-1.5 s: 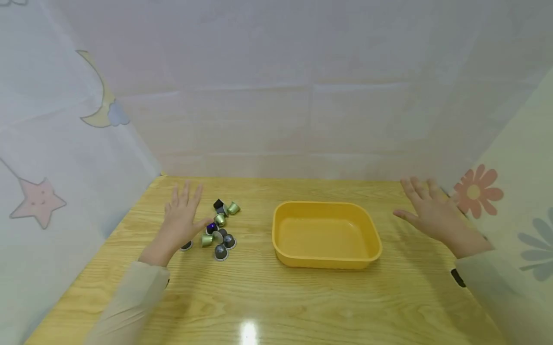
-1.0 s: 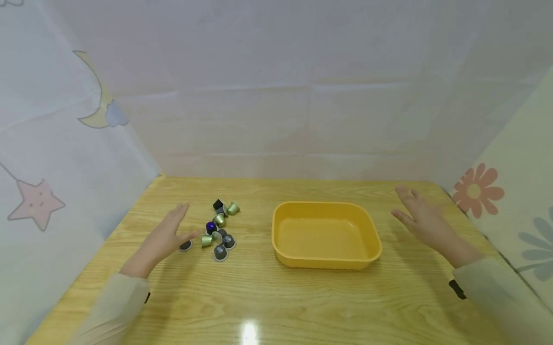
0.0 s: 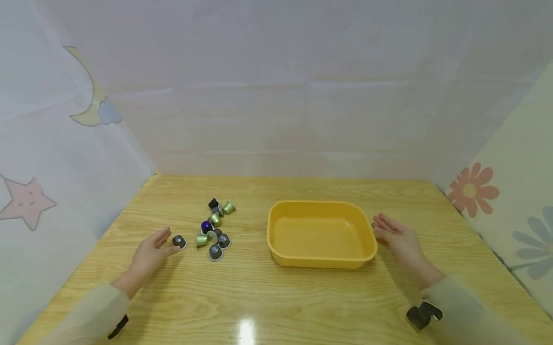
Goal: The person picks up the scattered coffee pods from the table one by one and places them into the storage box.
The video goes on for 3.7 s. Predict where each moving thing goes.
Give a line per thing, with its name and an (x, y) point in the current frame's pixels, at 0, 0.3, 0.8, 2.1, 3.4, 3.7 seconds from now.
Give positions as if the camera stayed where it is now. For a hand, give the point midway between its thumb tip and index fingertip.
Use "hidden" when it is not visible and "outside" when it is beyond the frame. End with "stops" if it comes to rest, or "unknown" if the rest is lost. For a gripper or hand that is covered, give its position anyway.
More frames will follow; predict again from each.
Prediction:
dark grey coffee pod: (179, 241) (179, 241) (179, 241) (193, 236) (232, 233) (236, 233)
left hand: (178, 239) (180, 241) (183, 241) (196, 233) (236, 231) (241, 230)

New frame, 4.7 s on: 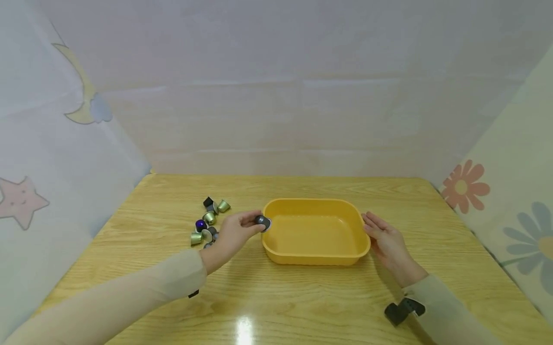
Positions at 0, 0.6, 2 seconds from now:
dark grey coffee pod: (262, 223) (273, 227) (290, 251)
left hand: (269, 220) (279, 225) (278, 225)

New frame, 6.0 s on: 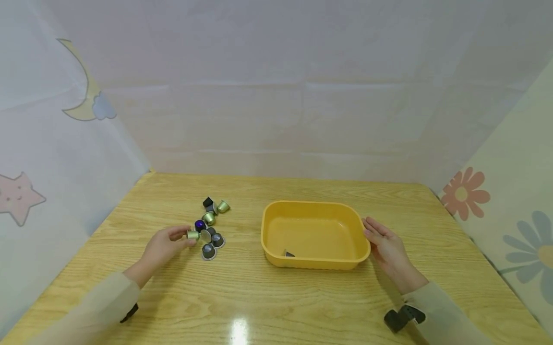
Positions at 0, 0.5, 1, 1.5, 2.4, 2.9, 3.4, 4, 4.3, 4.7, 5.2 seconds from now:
light green coffee pod: (193, 235) (196, 231) (208, 230) (220, 230) (241, 226) (255, 225) (267, 221) (277, 221) (279, 222) (274, 241) (274, 241)
left hand: (198, 235) (200, 231) (213, 230) (224, 232) (244, 227) (259, 225) (271, 222) (282, 222) (284, 223) (283, 221) (263, 219)

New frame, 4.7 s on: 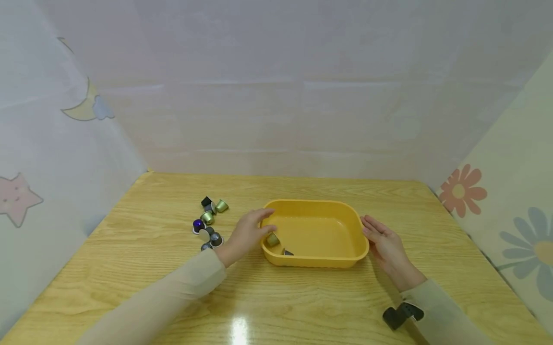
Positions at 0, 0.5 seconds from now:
left hand: (281, 220) (261, 218)

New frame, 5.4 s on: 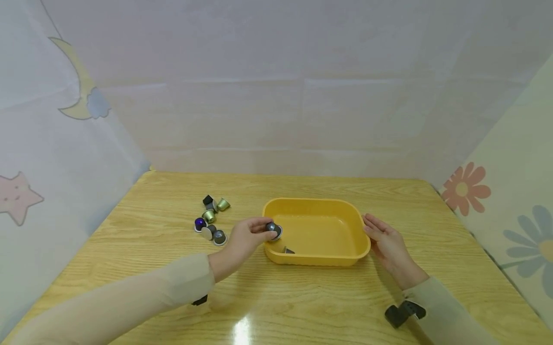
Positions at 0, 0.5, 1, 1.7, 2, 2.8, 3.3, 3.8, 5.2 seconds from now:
dark grey coffee pod: (273, 230) (284, 231) (290, 228) (301, 226) (313, 247) stops
left hand: (280, 226) (291, 228) (297, 228) (309, 226) (310, 222) (271, 211) (246, 214) (229, 219) (205, 200)

